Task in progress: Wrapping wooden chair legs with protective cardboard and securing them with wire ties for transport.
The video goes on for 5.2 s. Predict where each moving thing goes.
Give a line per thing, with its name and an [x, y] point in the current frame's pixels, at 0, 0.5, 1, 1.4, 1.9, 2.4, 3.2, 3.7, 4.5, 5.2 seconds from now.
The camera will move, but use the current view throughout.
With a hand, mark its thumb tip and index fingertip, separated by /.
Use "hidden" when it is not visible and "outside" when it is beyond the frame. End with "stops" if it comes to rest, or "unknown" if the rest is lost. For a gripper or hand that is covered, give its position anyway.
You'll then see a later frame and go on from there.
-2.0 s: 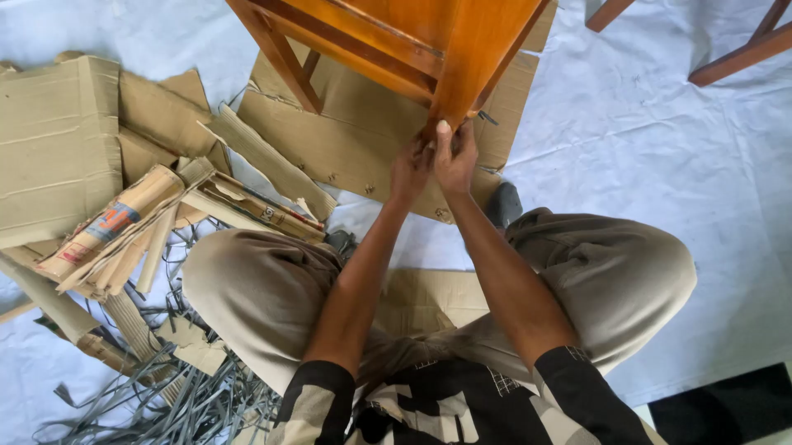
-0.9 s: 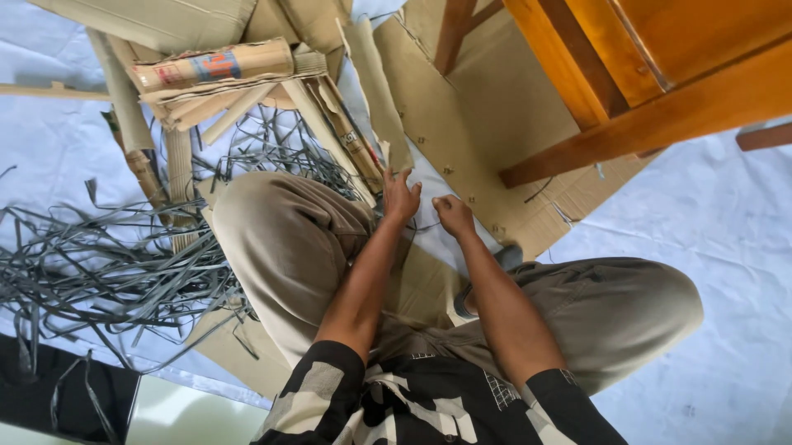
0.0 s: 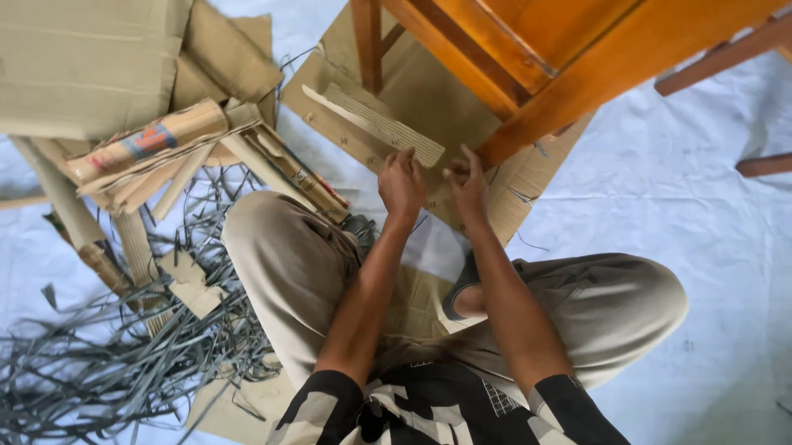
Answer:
torn corrugated cardboard strip: [375, 124] [389, 144] [394, 146] [406, 153] [473, 173] [508, 163] [506, 154] [508, 150] [512, 147] [500, 156]
left hand: [412, 161]/[414, 150] [419, 174]/[424, 159] [424, 218]/[434, 197] [439, 205]/[447, 196] [486, 173]/[489, 167] [509, 149]/[506, 137] [504, 142]/[493, 123] [502, 149]/[494, 129] [507, 155]/[499, 131] [484, 167]/[474, 145]
right hand: [447, 171]/[463, 146] [460, 191]/[459, 173] [445, 219]/[444, 207] [461, 214]/[461, 206] [540, 171]/[534, 154] [549, 164]/[549, 150] [512, 156]/[540, 138] [501, 154]/[521, 140] [501, 156]/[534, 138] [479, 172]/[527, 154]

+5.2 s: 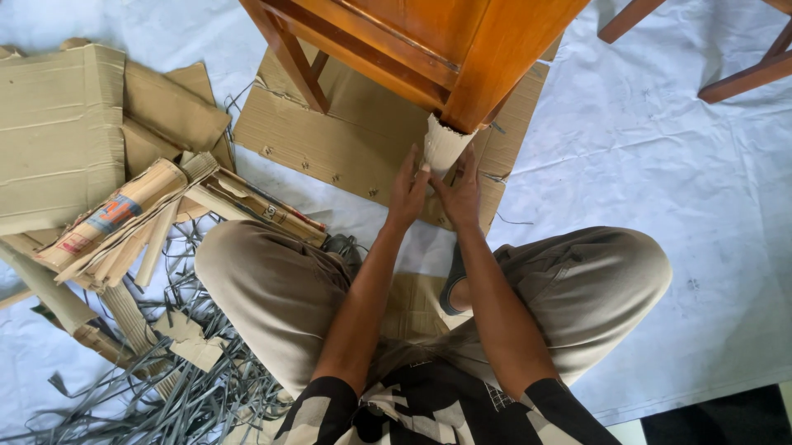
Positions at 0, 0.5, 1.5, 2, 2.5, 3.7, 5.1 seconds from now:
gray plastic tie: hidden [403, 225] [391, 212] [415, 212] [486, 164] [462, 140] [437, 145]
left hand: [427, 166]/[415, 146] [390, 214]/[385, 204] [374, 220]/[378, 221] [413, 219]/[413, 222] [455, 167]/[414, 134] [415, 127]/[419, 125] [433, 136]/[428, 134]
right hand: [426, 171]/[470, 142] [410, 235]/[417, 227] [406, 195]/[412, 189] [436, 198]/[427, 205] [487, 168]/[486, 173] [432, 141]/[445, 116] [446, 149]/[468, 138]

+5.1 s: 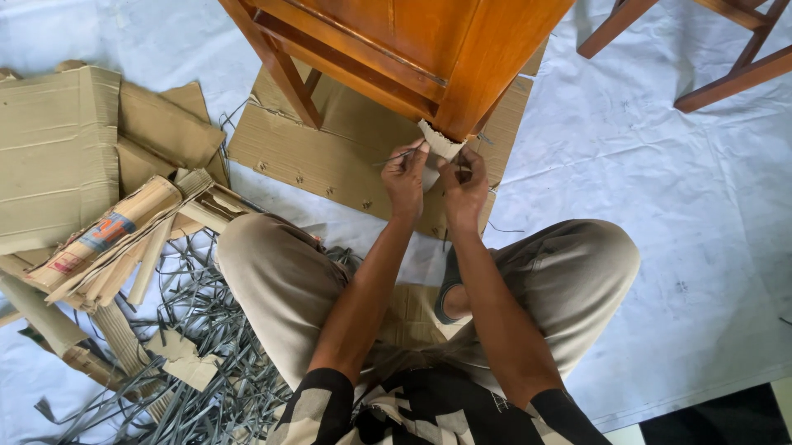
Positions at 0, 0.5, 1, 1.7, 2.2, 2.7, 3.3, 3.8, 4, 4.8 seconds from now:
left hand: [426, 148]/[421, 146] [433, 152]/[428, 150] [435, 163]/[432, 164] [431, 173]/[429, 173] [432, 179]/[430, 176] [431, 183]/[429, 175] [436, 167]/[437, 166] [440, 172]/[444, 173] [444, 171]/[445, 173] [439, 183]/[443, 181]
right hand: [440, 159]/[460, 150] [446, 155]/[460, 151] [447, 169]/[449, 167] [438, 174]/[437, 173] [428, 160]/[430, 164] [432, 163]/[430, 169] [444, 175]/[443, 181] [457, 186]/[456, 190] [459, 192]/[458, 195] [448, 184]/[440, 172]

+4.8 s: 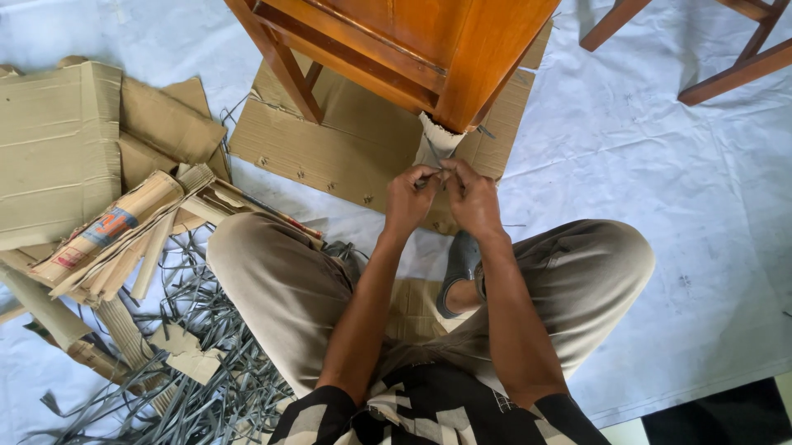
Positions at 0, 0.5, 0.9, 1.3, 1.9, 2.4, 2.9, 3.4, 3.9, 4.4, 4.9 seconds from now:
left hand: [438, 179]/[442, 177] [433, 162]/[432, 161] [423, 155]/[433, 156] [430, 175]/[441, 157] [426, 166]/[423, 166] [410, 159]/[409, 156] [410, 165]/[419, 158] [434, 177]/[437, 170] [438, 159]/[435, 154] stops
right hand: [447, 180]/[439, 168] [443, 174]/[438, 173] [450, 169]/[446, 173] [444, 173]/[443, 174] [448, 166]/[450, 160] [465, 152]/[464, 154] [465, 161]/[458, 163] [445, 169]/[433, 158] [442, 165]/[438, 160] [447, 164]/[443, 168] [447, 164]/[446, 160]

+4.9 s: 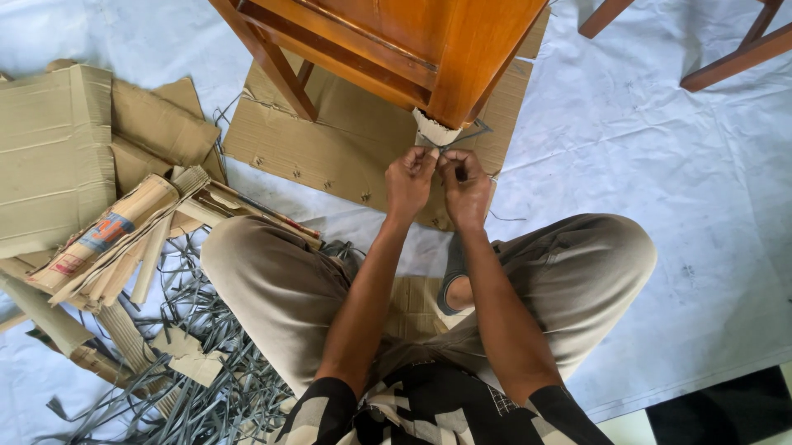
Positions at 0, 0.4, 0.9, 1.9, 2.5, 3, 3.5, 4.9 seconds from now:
left hand: [432, 156]/[435, 157] [433, 163]/[437, 153] [427, 161]/[430, 146] [419, 151]/[423, 142] [428, 147]/[423, 137] [432, 148]/[432, 140] [439, 148]/[437, 140] [365, 247]/[362, 243]
right hand: [445, 161]/[444, 157] [445, 163]/[442, 156] [438, 166]/[438, 157] [450, 162]/[452, 161] [455, 162]/[458, 168] [441, 166]/[450, 169] [441, 170]/[443, 170] [390, 238]/[391, 233]

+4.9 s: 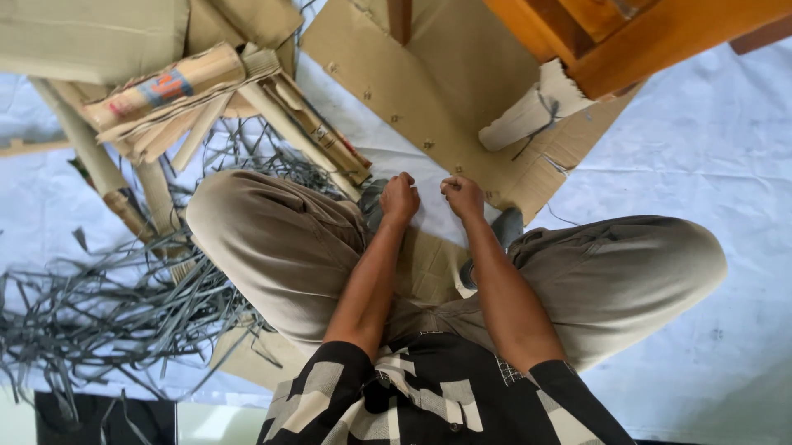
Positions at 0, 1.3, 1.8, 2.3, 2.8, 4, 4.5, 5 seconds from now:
gray plastic tie: hidden [411, 149] [439, 158] [443, 153] [473, 154] [557, 138] [556, 105] [535, 132]
left hand: [413, 190]/[411, 184] [412, 155]/[402, 143] [430, 147]/[424, 141] [448, 161]/[443, 163] [477, 157]/[471, 160] [518, 58]/[529, 58] [504, 89]/[497, 92] [509, 109]/[508, 108]
right hand: [441, 188]/[442, 184] [436, 171]/[436, 166] [437, 168]/[439, 170] [456, 175]/[453, 169] [479, 169]/[477, 169] [562, 75]/[554, 70] [564, 109]/[559, 112] [548, 134]/[545, 134]

